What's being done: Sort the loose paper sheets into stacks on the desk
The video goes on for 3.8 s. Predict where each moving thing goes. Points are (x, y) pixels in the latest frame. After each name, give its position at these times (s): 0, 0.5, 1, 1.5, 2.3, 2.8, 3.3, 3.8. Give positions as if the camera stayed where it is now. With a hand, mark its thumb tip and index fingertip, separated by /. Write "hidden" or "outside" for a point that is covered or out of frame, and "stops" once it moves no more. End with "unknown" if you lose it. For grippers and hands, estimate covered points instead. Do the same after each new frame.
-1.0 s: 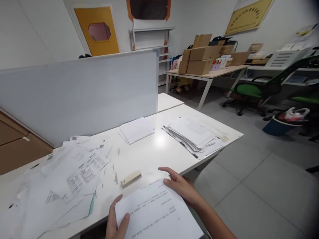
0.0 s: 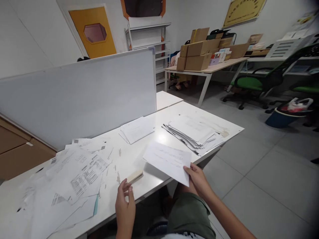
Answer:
white printed sheets with a few text lines: (168, 161) (164, 177) (164, 181) (164, 184) (163, 182) (188, 124) (188, 127) (190, 128)
left hand: (131, 187)/(127, 179) (135, 184)/(138, 169) (136, 184)/(138, 170) (136, 183)/(138, 169) (135, 182)/(138, 168) (137, 180)/(136, 168) (134, 183)/(136, 171) (136, 184)/(136, 172)
right hand: (182, 167)/(179, 163) (177, 187)/(174, 183) (176, 193)/(174, 188) (175, 198)/(173, 192) (171, 190)/(169, 183) (198, 132)/(198, 131) (199, 132)/(201, 123) (128, 150)/(128, 138)

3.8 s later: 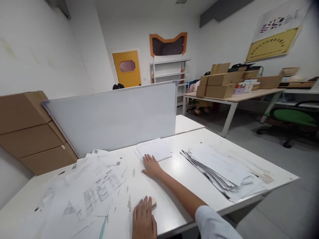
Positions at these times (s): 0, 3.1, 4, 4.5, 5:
white sheets with a printed table: (157, 151) hidden (171, 207) (175, 221) (176, 226)
cream stapler: (148, 206) hidden (141, 203) stops

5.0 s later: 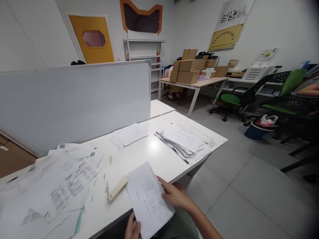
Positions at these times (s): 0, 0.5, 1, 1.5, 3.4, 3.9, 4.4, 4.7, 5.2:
white sheets with a printed table: (149, 199) (153, 202) (153, 199) (153, 197) (181, 139) stops
white sheets with printed paragraphs: (133, 134) (133, 134) (133, 134) (133, 134) (132, 136) (128, 136) (148, 181) (149, 195) (156, 193)
left hand: (139, 218)/(137, 209) (135, 220)/(130, 214) (128, 193)/(128, 179) (122, 196)/(128, 178) unknown
right hand: (165, 198)/(154, 175) (169, 196)/(156, 177) (169, 198)/(158, 180) (167, 191)/(157, 175) (126, 146)/(131, 139) (134, 141)/(134, 140) (165, 198)/(155, 184) (165, 200)/(156, 195) (167, 201)/(168, 195)

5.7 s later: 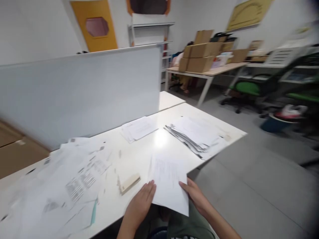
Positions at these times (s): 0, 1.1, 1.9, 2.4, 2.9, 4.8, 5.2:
white sheets with printed paragraphs: (169, 183) (170, 190) (170, 192) (169, 188) (162, 185) hidden (197, 127)
cream stapler: (130, 183) (130, 183) (130, 183) (130, 183) (130, 186) (133, 191) (132, 182)
left hand: (145, 197)/(157, 186) (145, 195)/(155, 182) (147, 198)/(155, 183) (146, 204)/(155, 187) (136, 189)/(136, 174) (135, 189)/(138, 179) (133, 180)/(136, 172)
right hand: (180, 182)/(177, 179) (179, 182)/(180, 182) (177, 186)/(178, 183) (180, 188)/(178, 182) (173, 181)/(168, 175) unknown

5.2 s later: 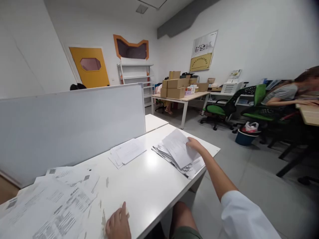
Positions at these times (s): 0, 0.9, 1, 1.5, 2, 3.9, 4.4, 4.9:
white sheets with faint print: (130, 151) (132, 153) (133, 153) (136, 156) (155, 203) outside (161, 203) (162, 188)
cream stapler: (120, 219) (121, 223) (121, 224) (122, 227) (117, 222) (121, 226) stops
right hand: (188, 141)/(186, 142) (121, 163)/(127, 156) (125, 162)/(128, 157) (138, 165)/(138, 161) (164, 232)/(156, 213) (178, 220)/(175, 213) (173, 187)/(171, 186) (171, 177)/(169, 176)

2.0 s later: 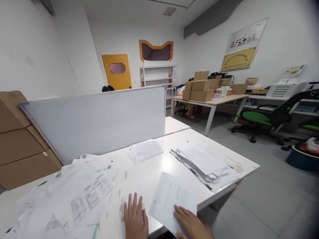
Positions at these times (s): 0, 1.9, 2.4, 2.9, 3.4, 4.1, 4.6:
white sheets with faint print: (173, 201) (172, 238) (180, 202) (182, 188) (192, 189) (187, 189) (183, 187)
left hand: (140, 213)/(143, 199) outside/(150, 238) (165, 212)/(162, 199) (164, 206)/(167, 199) (167, 198)/(165, 192) (169, 201)/(167, 197) (166, 200)/(165, 196)
right hand: (179, 233)/(172, 213) (197, 227)/(193, 219) (193, 193)/(191, 191) (191, 182)/(189, 181) (197, 184)/(200, 189) (191, 180)/(189, 177) (188, 181)/(186, 177)

